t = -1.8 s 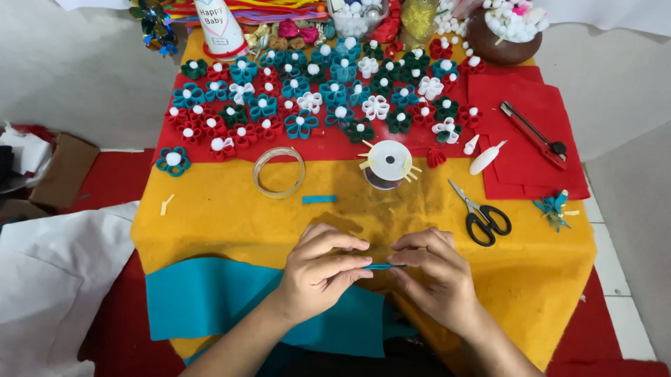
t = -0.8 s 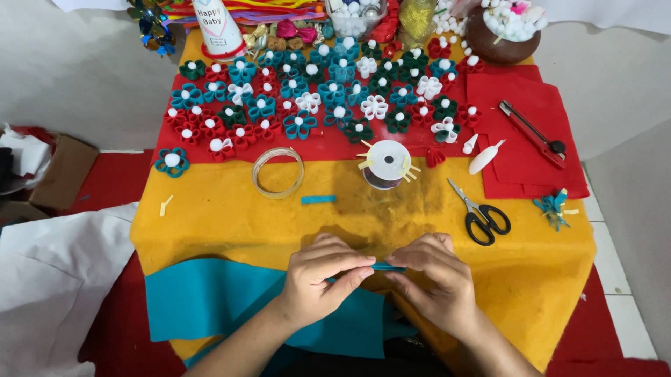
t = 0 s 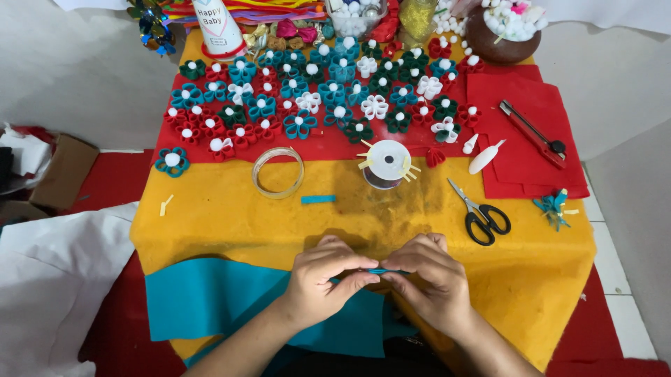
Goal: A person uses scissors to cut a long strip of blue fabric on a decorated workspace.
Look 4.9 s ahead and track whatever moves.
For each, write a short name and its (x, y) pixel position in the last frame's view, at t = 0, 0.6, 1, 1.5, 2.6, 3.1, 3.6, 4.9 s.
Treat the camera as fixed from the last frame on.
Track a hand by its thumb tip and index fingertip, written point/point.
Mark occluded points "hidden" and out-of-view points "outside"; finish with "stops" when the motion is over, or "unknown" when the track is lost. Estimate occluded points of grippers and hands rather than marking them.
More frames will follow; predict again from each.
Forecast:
small blue felt strip: (375, 271) (380, 271) (376, 271) (378, 268) (360, 225) (363, 235) (375, 258) (349, 216)
black-handled scissors: (478, 214) (478, 214) (478, 214) (478, 214) (480, 222) (411, 289) (400, 289) (464, 233)
left hand: (379, 279)/(376, 264) (377, 272)/(379, 266) (381, 280)/(380, 264) (368, 266)/(368, 267) (349, 236)/(349, 241) (354, 242)/(358, 240) (363, 256)/(368, 256) (336, 224)/(333, 221)
right hand: (380, 277)/(383, 268) (379, 276)/(384, 269) (381, 278)/(385, 269) (388, 273)/(392, 269) (483, 240)/(498, 235) (446, 317)/(379, 309) (434, 324)/(370, 311) (444, 254)/(468, 253)

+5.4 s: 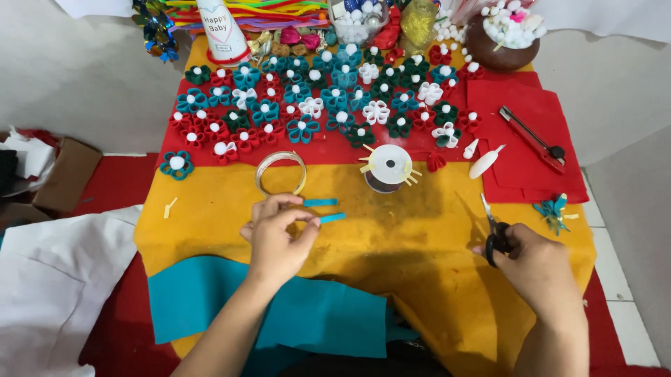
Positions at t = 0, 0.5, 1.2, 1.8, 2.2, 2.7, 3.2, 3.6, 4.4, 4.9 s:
black-handled scissors: (493, 230) (485, 233) (490, 239) (475, 244) (445, 276) (430, 289) (430, 291) (431, 291) (436, 323) (426, 301)
long blue felt sheet: (264, 308) (264, 308) (264, 308) (266, 308) (285, 286) (285, 285) (289, 285) (288, 284) (284, 295) (283, 290)
left hand: (318, 223)/(317, 225) (314, 216)/(308, 215) (368, 296)/(368, 265) (337, 307)/(346, 306) (341, 244)/(350, 246) (341, 247)/(350, 246) (341, 249)/(351, 251) (343, 256)/(346, 255) (347, 289)/(357, 258) (371, 260)/(374, 246)
right hand: (477, 250)/(501, 254) (467, 254)/(495, 252) (472, 258)/(490, 256) (457, 264)/(465, 254) (430, 294)/(430, 278) (425, 307)/(413, 300) (419, 309)/(412, 300) (423, 307)/(424, 308) (427, 351)/(408, 327) (414, 318)/(415, 318)

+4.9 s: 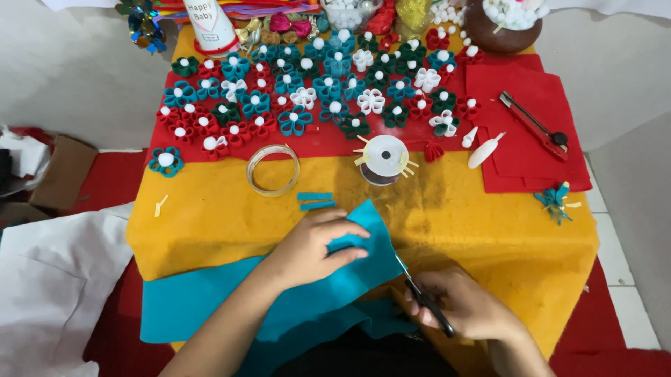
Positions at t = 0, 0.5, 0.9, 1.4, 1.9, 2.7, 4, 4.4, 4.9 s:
black-handled scissors: (420, 295) (427, 288) (425, 288) (424, 306) (423, 301) (430, 307) stops
long blue felt sheet: (275, 287) (286, 276) (285, 279) stops
left hand: (366, 254)/(369, 239) (387, 255)/(378, 205) (371, 250)/(387, 220) (376, 275)/(397, 240) (378, 284)/(406, 251) (407, 275)/(407, 278) stops
right hand: (410, 312)/(412, 311) (415, 298)/(440, 305) (413, 300)/(430, 306) (424, 317)/(412, 320) (422, 313)/(411, 319) (427, 316)/(419, 326) (420, 314)/(420, 327) (421, 315)/(420, 326) (425, 318)/(422, 331)

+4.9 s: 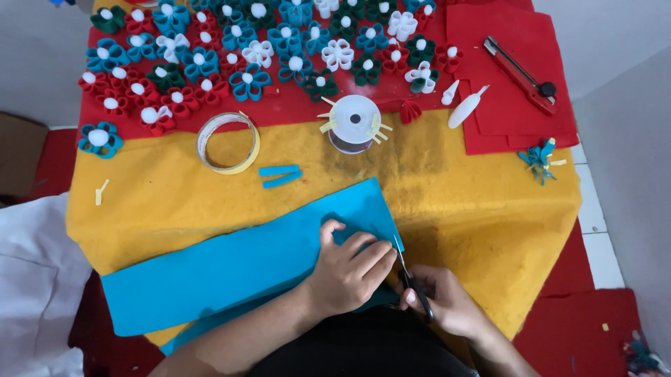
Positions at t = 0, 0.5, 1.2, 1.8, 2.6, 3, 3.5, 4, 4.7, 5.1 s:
left hand: (389, 250)/(390, 254) (389, 251)/(392, 253) (390, 250)/(392, 253) (391, 250)/(392, 253) (380, 240)/(383, 251) (380, 241)/(383, 252) (383, 237)/(384, 248) (383, 240)/(384, 251) (385, 240)/(385, 251) (378, 239)/(381, 248)

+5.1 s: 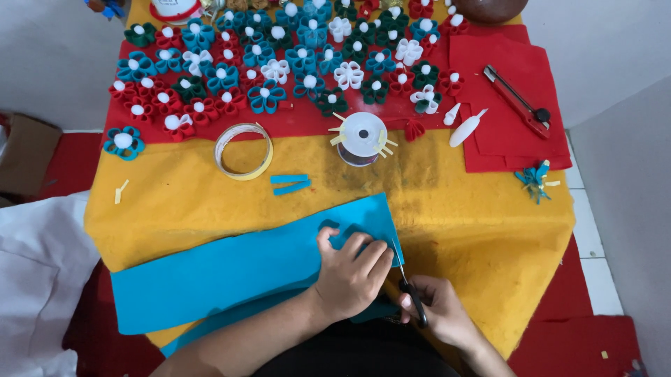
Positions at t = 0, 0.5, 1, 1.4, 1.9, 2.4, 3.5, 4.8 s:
black-handled scissors: (407, 286) (406, 284) (406, 285) (406, 283) (404, 280) (403, 279) (401, 275) (401, 270)
left hand: (384, 247)/(386, 256) (384, 247)/(386, 257) (382, 247)/(386, 258) (384, 249)/(387, 258) (384, 248)/(387, 257) (383, 248)/(387, 257) (387, 251)/(387, 262) (391, 262)/(388, 264)
right hand: (399, 298)/(405, 312) (395, 293)/(402, 309) (396, 295)/(404, 307) (395, 294)/(403, 307) (394, 290)/(400, 304) (394, 291)/(405, 303) (393, 288)/(400, 299) (390, 280)/(395, 295)

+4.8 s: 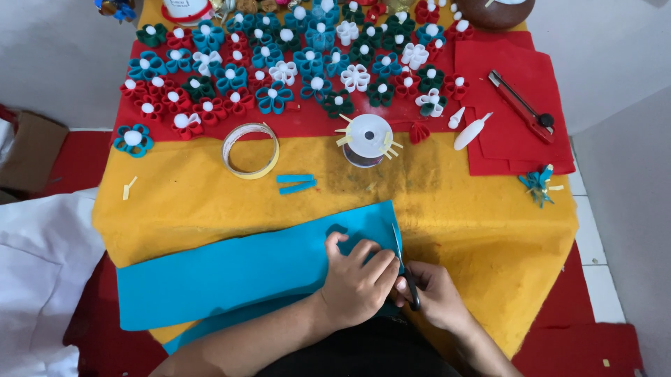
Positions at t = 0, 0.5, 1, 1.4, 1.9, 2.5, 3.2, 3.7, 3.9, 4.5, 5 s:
black-handled scissors: (405, 270) (406, 269) (404, 267) (404, 266) (402, 263) (402, 262) (400, 255) (399, 253) (399, 254) (398, 246) (397, 246)
left hand: (396, 261)/(393, 263) (395, 260)/(394, 267) (394, 260)/(391, 268) (394, 262)/(391, 271) (396, 263)/(386, 275) (373, 271)/(385, 241) (378, 258)/(383, 235) (380, 255)/(382, 239) (377, 264)/(383, 227) (377, 256)/(382, 225) (378, 257)/(382, 225)
right hand: (395, 280)/(399, 295) (397, 280)/(402, 293) (395, 277)/(401, 292) (395, 278)/(397, 288) (394, 274)/(396, 287) (394, 274)/(397, 291) (390, 262)/(396, 279) (390, 263)/(399, 279) (390, 263)/(399, 281) (389, 255)/(389, 271) (388, 256)/(397, 273)

